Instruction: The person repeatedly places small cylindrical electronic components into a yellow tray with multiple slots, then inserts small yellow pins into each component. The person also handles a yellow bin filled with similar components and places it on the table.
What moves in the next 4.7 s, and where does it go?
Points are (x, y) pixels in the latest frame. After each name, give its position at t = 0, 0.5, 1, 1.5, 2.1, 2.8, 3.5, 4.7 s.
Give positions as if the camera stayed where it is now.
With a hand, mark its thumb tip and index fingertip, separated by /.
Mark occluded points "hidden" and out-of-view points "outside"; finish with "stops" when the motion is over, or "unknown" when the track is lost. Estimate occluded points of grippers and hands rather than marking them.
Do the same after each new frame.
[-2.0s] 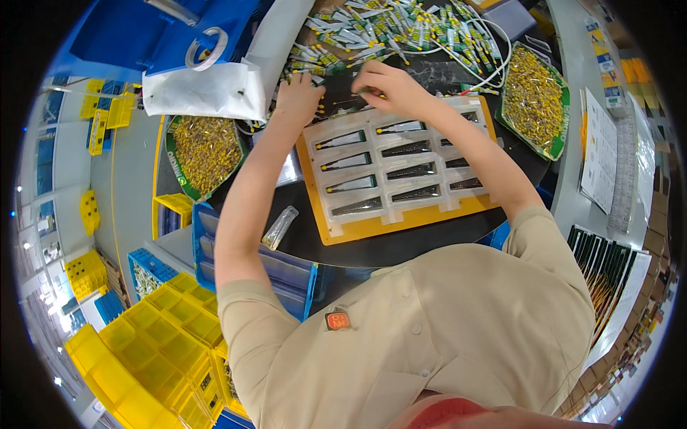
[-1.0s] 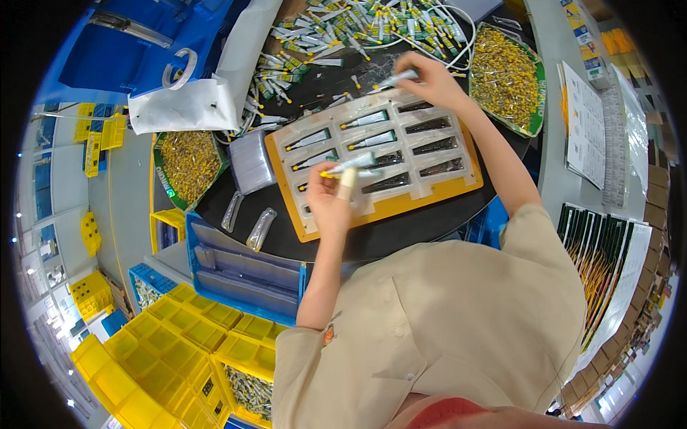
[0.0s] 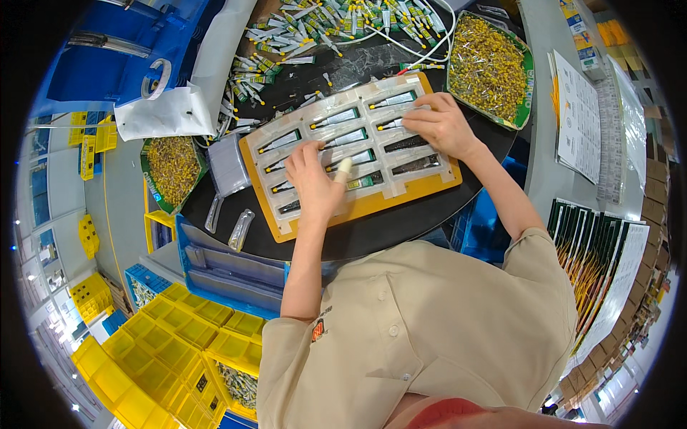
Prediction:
small yellow-capped tube: hidden (403, 24) (406, 142) stops
small yellow-capped tube: hidden hidden hidden hidden hidden (428, 125) (418, 165) (418, 165)
small yellow-capped tube: hidden hidden hidden hidden (304, 62) (303, 194) (311, 199) (301, 195)
bunch of small yellow pins: hidden hidden hidden hidden hidden hidden (490, 76) (505, 75)
left hand: (342, 161)/(329, 150) (345, 179)/(344, 169) (420, 193)/(418, 181) (308, 174)/(304, 162) (302, 62)/(300, 50) (294, 207)/(298, 191) (303, 193)/(302, 185) (443, 123)/(460, 90)
right hand: (415, 124)/(408, 119) (405, 31)/(405, 25) (405, 141)/(404, 135) (357, 182)/(349, 166) (476, 148)/(476, 139) (426, 123)/(424, 114) (484, 82)/(492, 66) (499, 81)/(502, 71)

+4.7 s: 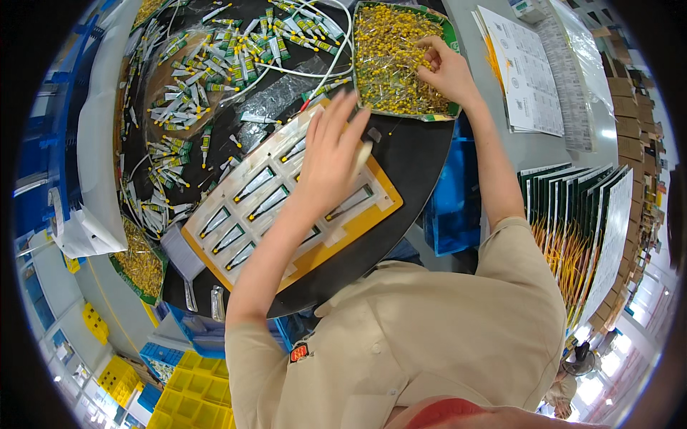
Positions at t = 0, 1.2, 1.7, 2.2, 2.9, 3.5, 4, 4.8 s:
bunch of small yellow pins: (425, 58) (300, 149) (217, 211) (259, 190) (282, 201) (230, 243) hidden hidden
left hand: (363, 148)/(368, 107) (301, 155)/(300, 150) (214, 223)/(213, 217) (255, 208)/(254, 198) (282, 215)/(280, 203) (233, 249)/(229, 243) (227, 243)/(228, 228) (239, 243)/(237, 233)
right hand: (420, 68)/(421, 55) (311, 150)/(305, 144) (271, 170)/(268, 164) (312, 143)/(303, 137) (333, 158)/(327, 152) (350, 182)/(343, 175) (290, 207)/(284, 199) (303, 225)/(298, 222)

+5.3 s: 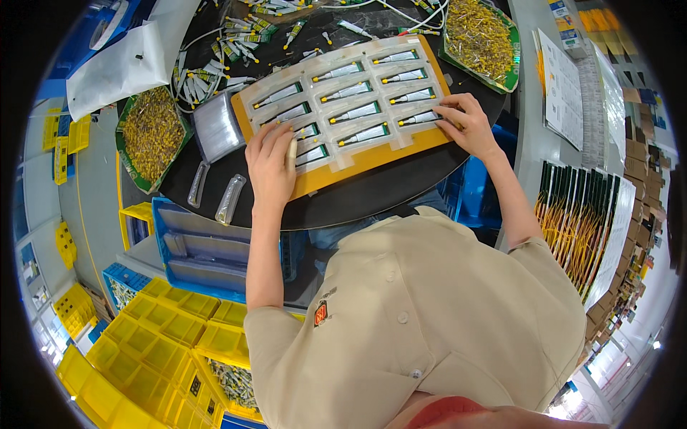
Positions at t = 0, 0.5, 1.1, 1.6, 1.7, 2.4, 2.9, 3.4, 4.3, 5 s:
printed backing card: hidden hidden hidden hidden hidden hidden (560, 88) (560, 88) (560, 85) (461, 37)
left hand: (290, 149)/(294, 135) (204, 163)/(199, 156) (268, 139)/(279, 126) (272, 151)/(269, 142) (293, 159)/(291, 150) (302, 168)/(300, 142) (308, 191)/(307, 160) (335, 152)/(327, 119) (250, 157)/(224, 138) (213, 181)/(198, 166)
right hand: (439, 117)/(434, 105) (425, 93)/(418, 82) (349, 142)/(347, 134) (321, 114)/(322, 109) (301, 99)/(302, 94) (433, 101)/(434, 97) (436, 97)/(438, 96) (476, 68)/(476, 61) (540, 89)/(554, 96) (543, 118)/(535, 96)

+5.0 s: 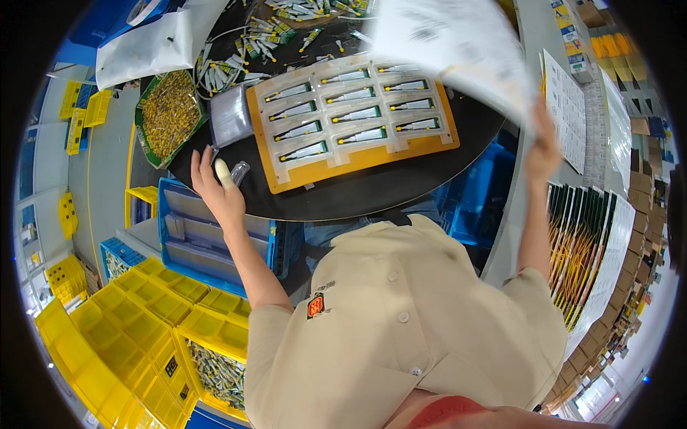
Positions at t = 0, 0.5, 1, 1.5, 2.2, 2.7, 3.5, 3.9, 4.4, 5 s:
yellow slotted tray: (352, 118) (352, 118) (341, 123) (219, 118) hidden hidden hidden hidden hidden hidden
printed backing card: (456, 48) (357, 125) (345, 140) (205, 125) hidden hidden hidden hidden hidden hidden
printed backing card: hidden hidden hidden (473, 24) (473, 24) (359, 132) (601, 260) (613, 245) stops
stack of clear plastic blisters: hidden hidden hidden hidden hidden hidden (234, 190) (360, 175) (295, 138) (310, 176)
left hand: (219, 162)/(208, 147) (328, 116)/(313, 87) (316, 110)/(305, 82) (325, 205)/(331, 194) (193, 192)/(205, 187) (313, 214)/(311, 204) (243, 190)/(239, 188) (333, 177)/(333, 164) (290, 122)/(290, 133) (303, 158)/(304, 163)
right hand: (539, 132)/(531, 110) (437, 180)/(429, 162) (505, 119)/(497, 115) (458, 169)/(454, 172) (385, 119)/(380, 96) (297, 143)/(309, 105) (597, 330)/(595, 331) (453, 169)/(449, 149) (297, 99)/(293, 90) (310, 134)/(301, 125)

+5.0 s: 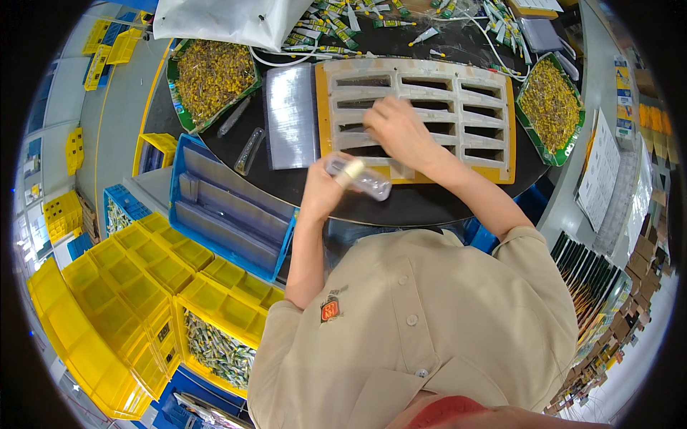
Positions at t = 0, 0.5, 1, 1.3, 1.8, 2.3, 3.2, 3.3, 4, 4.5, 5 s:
stack of clear plastic blisters: (360, 178) (362, 167) (413, 158) (412, 178) (421, 161) (460, 155) (369, 160) (260, 151) (250, 150) stops
small yellow-capped tube: (425, 35) (425, 35) (425, 35) (425, 35) (425, 35) (425, 35) (425, 35) (425, 35) (423, 38) (419, 78) (425, 84)
small yellow-capped tube: hidden hidden hidden hidden hidden hidden hidden hidden hidden (360, 53) (375, 103)
left hand: (358, 158)/(355, 162) (373, 148)/(365, 159) (419, 135)/(411, 142) (419, 160)/(411, 164) (438, 148)/(428, 153) (472, 138)/(462, 146) (376, 162)/(377, 152) (271, 143)/(267, 133) (329, 52)/(339, 41) (346, 62)/(353, 52) (368, 101)/(372, 92)
right hand: (370, 134)/(364, 123) (390, 150)/(388, 139) (430, 119)/(430, 108) (431, 136)/(433, 126) (446, 151)/(446, 139) (480, 120)/(483, 113) (492, 147)/(485, 136) (474, 135)/(462, 122) (435, 44)/(430, 34) (444, 91)/(435, 79) (390, 29)/(382, 16)

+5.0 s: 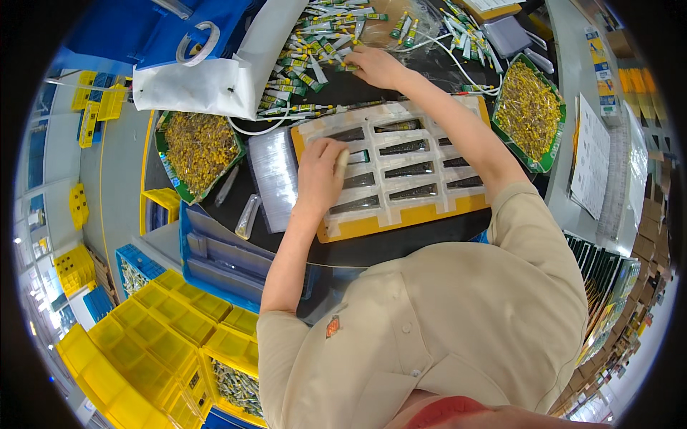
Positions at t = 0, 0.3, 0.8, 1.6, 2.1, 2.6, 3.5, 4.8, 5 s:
small yellow-capped tube: (349, 66) (434, 86) (460, 118) stops
small yellow-capped tube: hidden hidden (411, 35) (458, 139) stops
small yellow-capped tube: hidden hidden hidden (354, 48) (347, 136) (339, 137) stops
small yellow-capped tube: hidden hidden hidden (403, 44) (398, 135) (400, 125) stops
left hand: (346, 155)/(349, 146) (380, 133)/(397, 117) (382, 139)/(387, 122) (344, 56)/(351, 48) (336, 144)/(343, 137) (302, 76)/(314, 62) (343, 202)/(342, 176) (392, 177)/(406, 163) (399, 187)/(414, 174)
right hand: (356, 70)/(346, 59) (432, 90)/(431, 80) (418, 49)/(410, 40) (410, 59)/(402, 52) (398, 134)/(395, 123) (354, 42)/(362, 36) (351, 72)/(349, 63) (471, 161)/(471, 158) (470, 87)/(471, 83)

